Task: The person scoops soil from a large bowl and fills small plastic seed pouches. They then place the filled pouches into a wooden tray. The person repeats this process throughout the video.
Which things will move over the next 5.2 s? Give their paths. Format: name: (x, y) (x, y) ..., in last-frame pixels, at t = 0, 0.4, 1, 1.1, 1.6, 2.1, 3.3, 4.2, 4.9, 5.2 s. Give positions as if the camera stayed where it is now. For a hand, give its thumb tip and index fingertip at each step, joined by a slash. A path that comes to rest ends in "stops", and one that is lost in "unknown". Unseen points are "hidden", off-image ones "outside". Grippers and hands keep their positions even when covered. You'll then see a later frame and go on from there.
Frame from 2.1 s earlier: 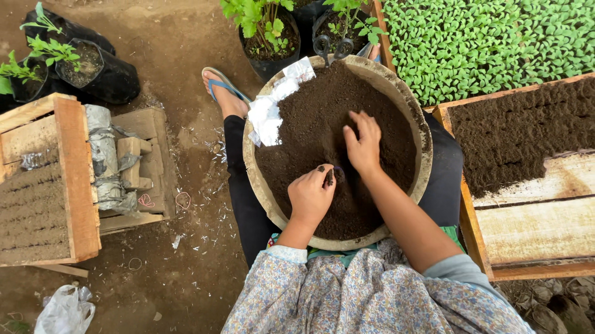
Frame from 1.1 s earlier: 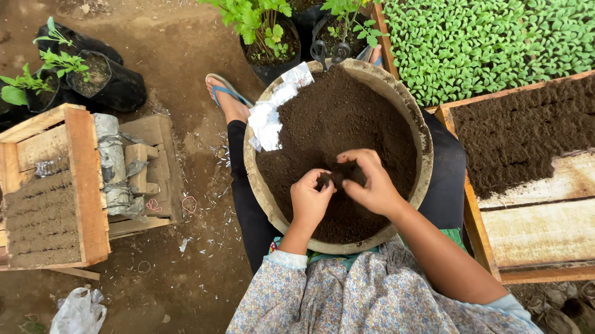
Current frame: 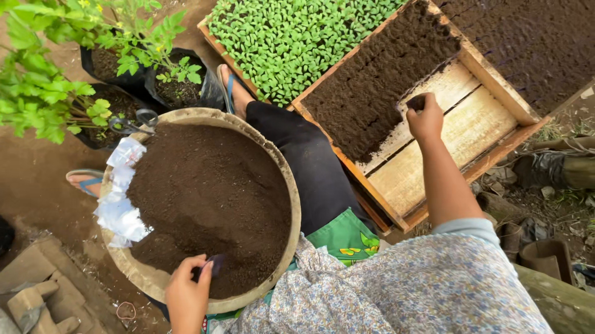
small plastic seed pouch: (213, 266) (222, 250) (221, 253) (222, 255) (223, 257) (226, 257) (219, 245) (212, 249) (222, 241) (217, 242)
left hand: (209, 266)/(206, 267) (217, 250)/(210, 240) (219, 253)/(213, 246) (216, 253)/(216, 246) (223, 252)/(223, 249) (223, 256)/(222, 253) (211, 252)/(202, 235) (196, 250)/(199, 242) (211, 246)/(217, 250) (208, 235)/(209, 234)
right hand: (411, 108)/(417, 101) (394, 109)/(396, 112) (223, 245)/(222, 246) (224, 248)/(224, 248) (225, 252)/(215, 250) (231, 253)/(221, 253) (233, 263)/(219, 241) (207, 168)/(205, 172) (181, 206)/(184, 212) (184, 206)/(188, 212)

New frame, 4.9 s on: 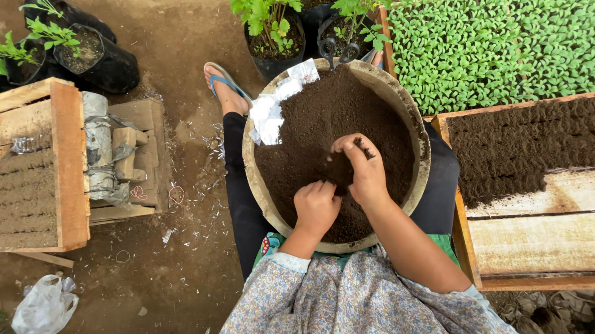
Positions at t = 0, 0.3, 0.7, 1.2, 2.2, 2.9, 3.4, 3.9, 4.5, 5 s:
small plastic seed pouch: (338, 192) (337, 190) (345, 188) (336, 185) (476, 204) hidden hidden hidden hidden hidden
small plastic seed pouch: hidden hidden hidden hidden hidden (346, 192) (346, 201) (339, 211) (342, 213) (338, 210)
left hand: (326, 190)/(330, 196) (333, 181)/(335, 180) (336, 186)/(340, 179) (328, 187)/(333, 181) (257, 135)/(259, 137) (338, 190)/(337, 185) (338, 194)/(339, 194) (334, 202)/(338, 199) (333, 208)/(339, 212) (326, 205)/(332, 205)
right hand: (346, 143)/(340, 150) (342, 145)/(341, 151) (351, 168)/(350, 167) (342, 183)/(346, 170) (459, 203)/(476, 187) (536, 178)/(536, 183) (381, 198)/(379, 181) (344, 206)/(345, 207) (337, 211)/(337, 203) (338, 219)/(336, 210)

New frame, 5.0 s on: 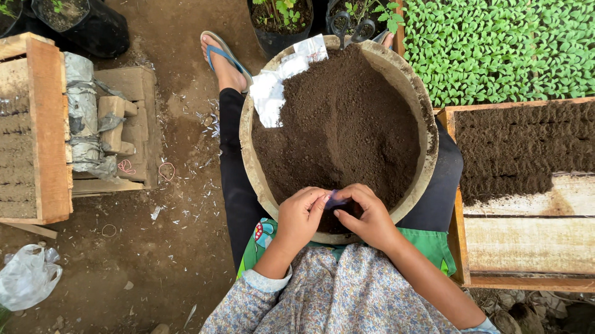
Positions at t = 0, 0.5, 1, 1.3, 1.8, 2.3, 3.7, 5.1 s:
small plastic seed pouch: (337, 199) (334, 203) (314, 180) (320, 182) (341, 186) (334, 189) (341, 193) hidden
left hand: (325, 194)/(331, 194) (339, 205)/(332, 192) (303, 175)/(300, 176) (311, 177)/(310, 177) (335, 181)/(333, 182) (327, 183)/(332, 178) (336, 190)/(341, 183) (301, 192)/(304, 180)
right hand: (336, 209)/(334, 199) (333, 219)/(331, 212) (344, 206)/(366, 173) (371, 154)/(382, 142) (375, 129)/(349, 118) (354, 130)/(348, 127) (339, 202)/(337, 170) (441, 145)/(444, 122)

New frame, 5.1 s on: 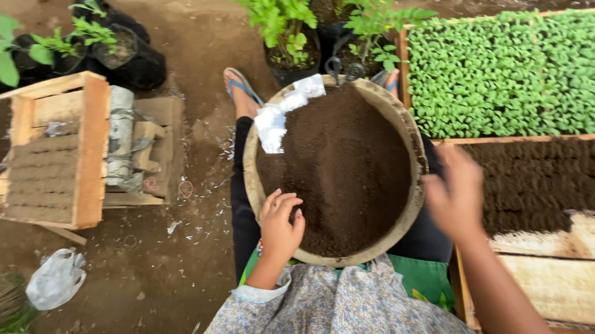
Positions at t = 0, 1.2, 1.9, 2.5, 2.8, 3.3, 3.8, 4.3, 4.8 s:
small plastic seed pouch: hidden (326, 198) (326, 213) (321, 216) (307, 191) (304, 206) (332, 187) stops
left hand: (296, 213)/(300, 202) (328, 223)/(314, 191) (328, 219)/(325, 217) (327, 217)/(317, 202) (300, 195)/(300, 188) (293, 201)/(295, 201) (325, 181)/(326, 180) stops
right hand: (426, 175)/(430, 154) (333, 200)/(335, 193) (334, 215)/(325, 208) (322, 230)/(322, 220) (316, 221)/(308, 198) (333, 155)/(327, 134) (386, 147)/(364, 142) (345, 143)/(338, 155) (337, 170)/(342, 161)

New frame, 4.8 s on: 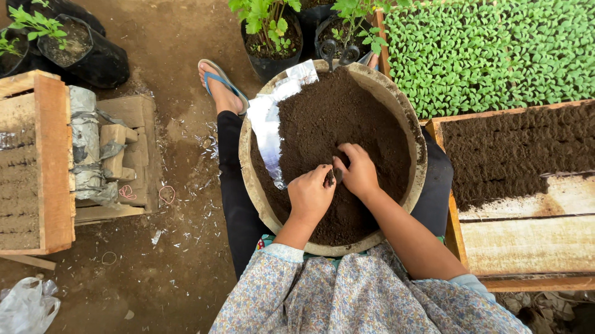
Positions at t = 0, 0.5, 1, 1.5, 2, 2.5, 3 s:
small plastic seed pouch: (335, 175) (329, 174) (340, 183) (473, 200) (567, 186) hidden hidden
small plastic seed pouch: hidden hidden hidden hidden (308, 190) (340, 182) (337, 191)
left hand: (326, 175)/(329, 168) (324, 176)/(323, 168) (327, 181)/(331, 172) (303, 202)/(304, 185) (303, 193)/(306, 181) (330, 183)/(333, 179) (328, 190)/(333, 183)
right hand: (335, 159)/(338, 149) (349, 150)/(346, 150) (338, 191)/(334, 172) (460, 204)/(474, 186) (560, 188)/(570, 188) (533, 167)/(554, 160) (345, 193)/(342, 193)

